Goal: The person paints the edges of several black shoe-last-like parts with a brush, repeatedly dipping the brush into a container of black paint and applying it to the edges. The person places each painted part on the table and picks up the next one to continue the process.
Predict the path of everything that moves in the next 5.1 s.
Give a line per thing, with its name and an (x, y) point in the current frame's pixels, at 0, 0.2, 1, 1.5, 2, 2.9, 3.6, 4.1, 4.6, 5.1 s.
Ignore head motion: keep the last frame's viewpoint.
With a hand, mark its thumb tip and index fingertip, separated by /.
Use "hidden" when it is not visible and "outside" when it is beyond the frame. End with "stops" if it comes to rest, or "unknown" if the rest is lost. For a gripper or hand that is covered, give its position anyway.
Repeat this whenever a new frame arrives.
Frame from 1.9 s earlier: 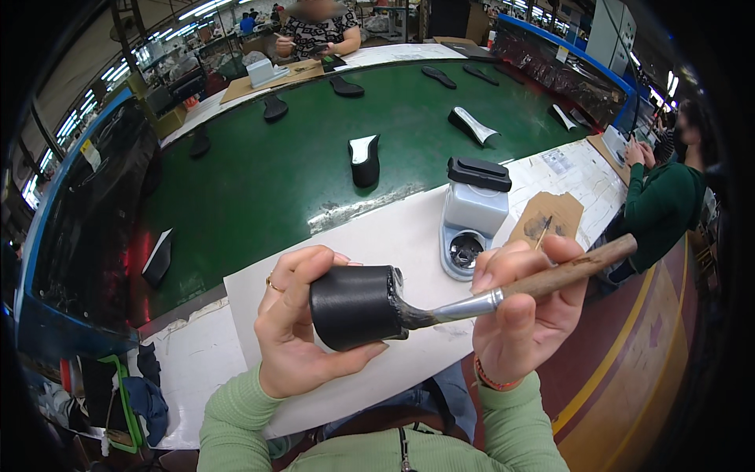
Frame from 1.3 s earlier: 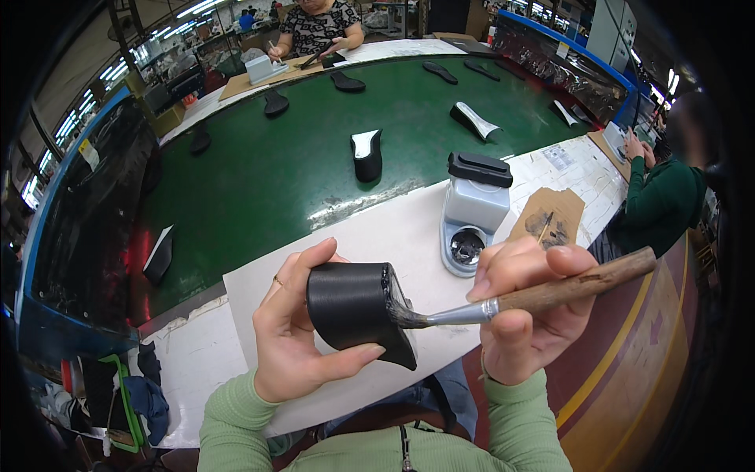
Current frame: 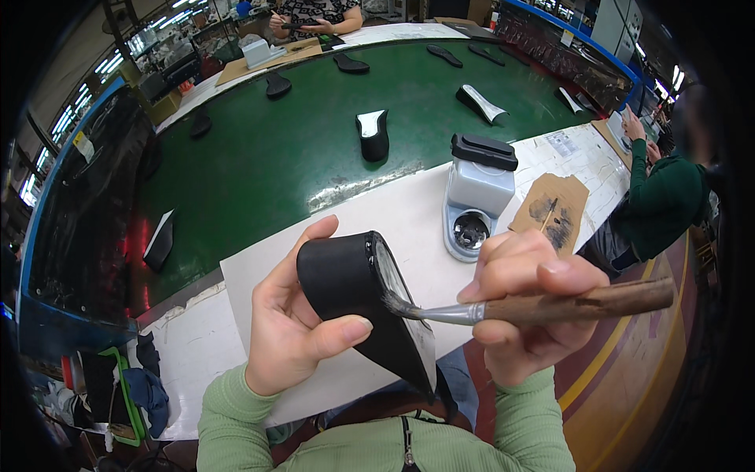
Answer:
wooden-handled brush: (525, 309) (523, 314) (522, 339) (518, 261) (544, 263) (556, 301) (554, 247) (504, 212) (474, 247) (487, 247)
black wedge heel with white top: (363, 301) (362, 301) (360, 292) (355, 285) (365, 295) (361, 299) (363, 286) (360, 293) (372, 298) (373, 313)
left hand: (368, 326)/(333, 221) (362, 322)/(329, 221) (350, 304)/(324, 216) (373, 328)/(323, 215) (384, 331)/(353, 266) (382, 335)/(350, 256) (364, 310)/(339, 227) (333, 258)/(365, 256) (348, 280)/(350, 233) (360, 323)/(344, 233)
right hand: (448, 332)/(529, 259) (447, 337)/(517, 272) (455, 363)/(511, 301) (526, 264)/(533, 189) (551, 274)/(568, 175) (513, 329)/(583, 212) (550, 252)/(578, 184) (495, 217)/(513, 194) (481, 241)/(479, 212) (477, 253)/(522, 201)

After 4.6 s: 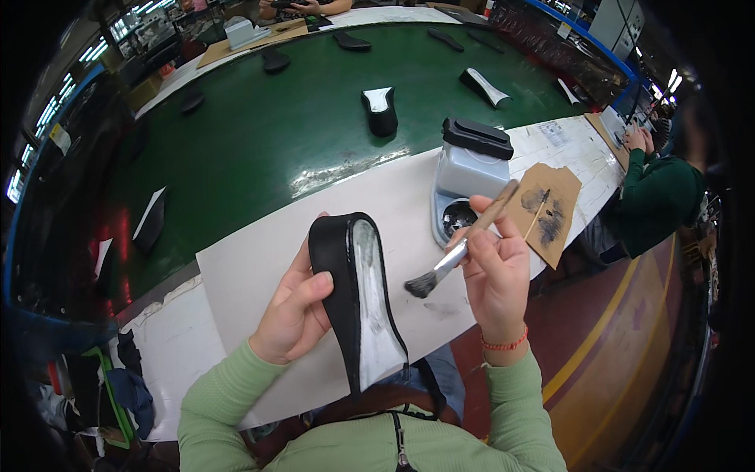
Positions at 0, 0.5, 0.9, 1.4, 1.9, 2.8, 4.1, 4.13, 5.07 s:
wooden-handled brush: (467, 242) (488, 248) (481, 260) (478, 269) (472, 280) (467, 290) (451, 278) (450, 278) (456, 292)
black wedge heel with white top: (356, 295) (357, 316) (347, 310) (340, 305) (333, 298) (319, 285) (299, 277) (299, 277) (285, 264)
left hand: (330, 277)/(331, 223) (343, 329)/(325, 225) (340, 327)/(298, 221) (336, 322)/(291, 219) (328, 317)/(277, 214) (314, 304)/(261, 211) (293, 299)/(232, 215) (294, 298)/(232, 215) (277, 281)/(216, 205)
right hand: (476, 236)/(473, 203) (478, 256)/(528, 198) (470, 264)/(525, 197) (456, 280)/(515, 196) (446, 289)/(507, 206) (438, 302)/(491, 215) (429, 282)/(482, 201) (429, 284)/(482, 203) (427, 301)/(478, 220)

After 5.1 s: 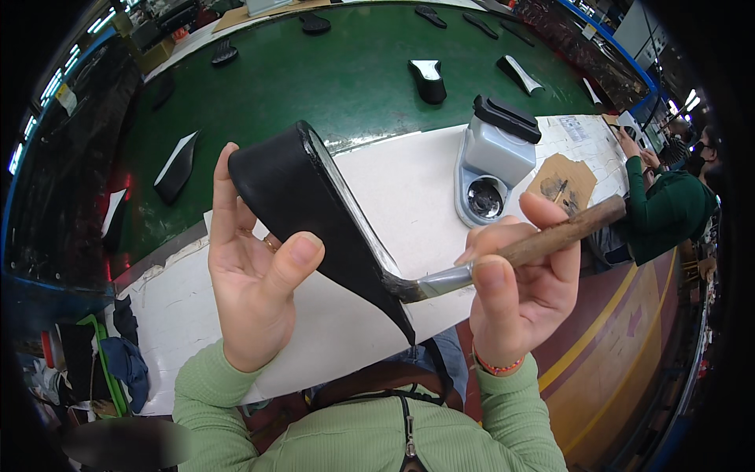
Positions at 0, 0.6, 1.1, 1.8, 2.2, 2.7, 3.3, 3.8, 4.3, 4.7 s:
wooden-handled brush: (507, 258) (511, 283) (512, 330) (480, 382) (505, 347) (464, 385) (554, 218) (527, 185) (515, 197) (445, 247)
black wedge heel with white top: (319, 218) (315, 214) (316, 214) (325, 214) (327, 213) (325, 212) (345, 244) (370, 262) (374, 267) (370, 269)
left hand: (313, 235)/(241, 152) (295, 217)/(238, 152) (285, 200)/(251, 155) (282, 189)/(271, 159) (284, 189)/(273, 156) (285, 186)/(277, 156) (316, 197)/(361, 192) (350, 215)/(380, 201) (346, 212)/(374, 198) (346, 215)/(373, 198)
right hand: (477, 265)/(531, 188) (472, 295)/(544, 215) (450, 331)/(558, 287) (422, 381)/(505, 384) (443, 354)/(547, 340) (418, 378)/(471, 408) (552, 222)/(577, 187) (521, 184)/(543, 166) (510, 194)/(517, 182) (423, 262)/(450, 220)

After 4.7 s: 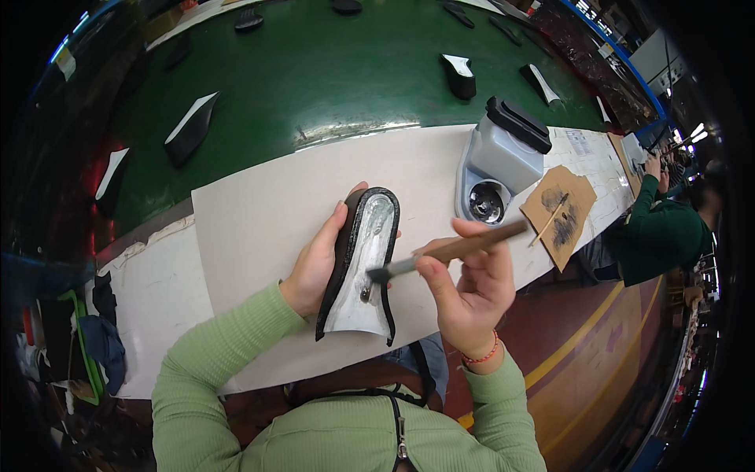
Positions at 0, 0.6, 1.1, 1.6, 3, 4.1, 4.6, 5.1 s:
wooden-handled brush: (446, 253) (454, 354) (400, 382) (420, 360) (499, 254) stops
black wedge heel with white top: (361, 264) (356, 255) (350, 251) (346, 249) (323, 205) (335, 144) (344, 86) (411, 74)
left hand: (342, 205)/(371, 190) (327, 195)/(376, 197) (317, 192)/(367, 194) (314, 191)/(367, 196) (320, 167)/(298, 131) (303, 113)/(334, 120) (316, 74)/(334, 71) (389, 63)/(399, 60)
right hand: (421, 265)/(455, 224) (404, 358)/(455, 336) (376, 389)/(381, 377) (387, 372)/(399, 367) (505, 253)/(510, 235) stops

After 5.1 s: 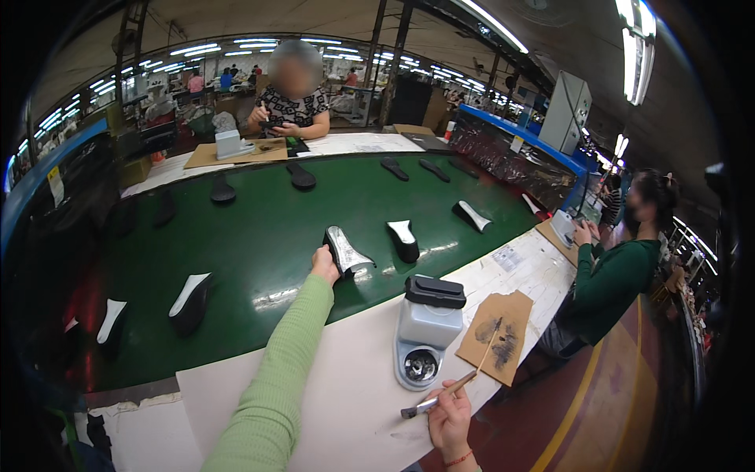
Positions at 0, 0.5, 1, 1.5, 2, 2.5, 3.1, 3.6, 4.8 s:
wooden-handled brush: (439, 398) (443, 396) (447, 389) (445, 391) (446, 391) (453, 387) (464, 348) (453, 345) (468, 439)
black wedge heel with white top: (346, 253) (362, 261) stops
black wedge heel with white top: (189, 302) (189, 302) (197, 298) (198, 299) (256, 290) stops
black wedge heel with white top: (112, 326) (112, 326) (112, 326) (112, 326) (112, 326) (130, 317) (333, 392) (351, 409) (387, 456)
left hand: (326, 243)/(335, 238) (301, 252)/(300, 244) (200, 310)/(197, 300) (205, 315)/(186, 291) (191, 299)/(179, 278) (130, 324)/(115, 298) (306, 398)/(316, 362) (327, 393)/(348, 394) (377, 454)/(372, 395)
right hand: (444, 394)/(447, 382) (447, 393)/(449, 380) (455, 388)/(450, 379) (453, 389)/(447, 380) (455, 390)/(449, 380) (462, 386)/(461, 375) (457, 351)/(469, 334) (443, 352)/(453, 336) (427, 450)/(489, 430)

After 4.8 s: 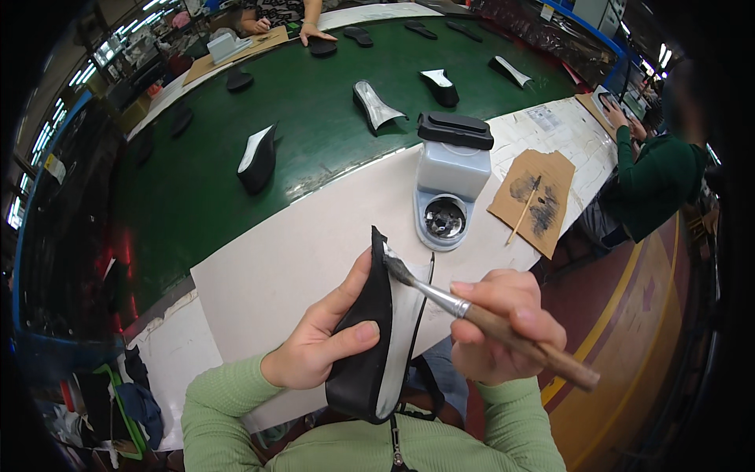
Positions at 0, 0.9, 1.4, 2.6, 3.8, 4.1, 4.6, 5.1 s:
wooden-handled brush: (484, 320) (518, 284) (525, 266) (526, 315) (549, 290) (565, 288) (561, 290) (554, 293)
black wedge heel with white top: (377, 334) (381, 360) (380, 369) (374, 347) (385, 353) (388, 354) (384, 356) (380, 360)
left hand: (373, 331)/(371, 251) (380, 368)/(397, 275) (380, 380)/(408, 302) (391, 350)/(407, 275) (388, 372)/(421, 308) (386, 373)/(418, 312) (384, 375)/(415, 311) (382, 379)/(412, 315)
right hand: (429, 330)/(513, 308) (507, 297)/(550, 226) (538, 265)/(555, 199) (505, 353)/(598, 273) (551, 302)/(603, 231) (570, 299)/(618, 236) (570, 299)/(610, 230) (560, 306)/(614, 236)

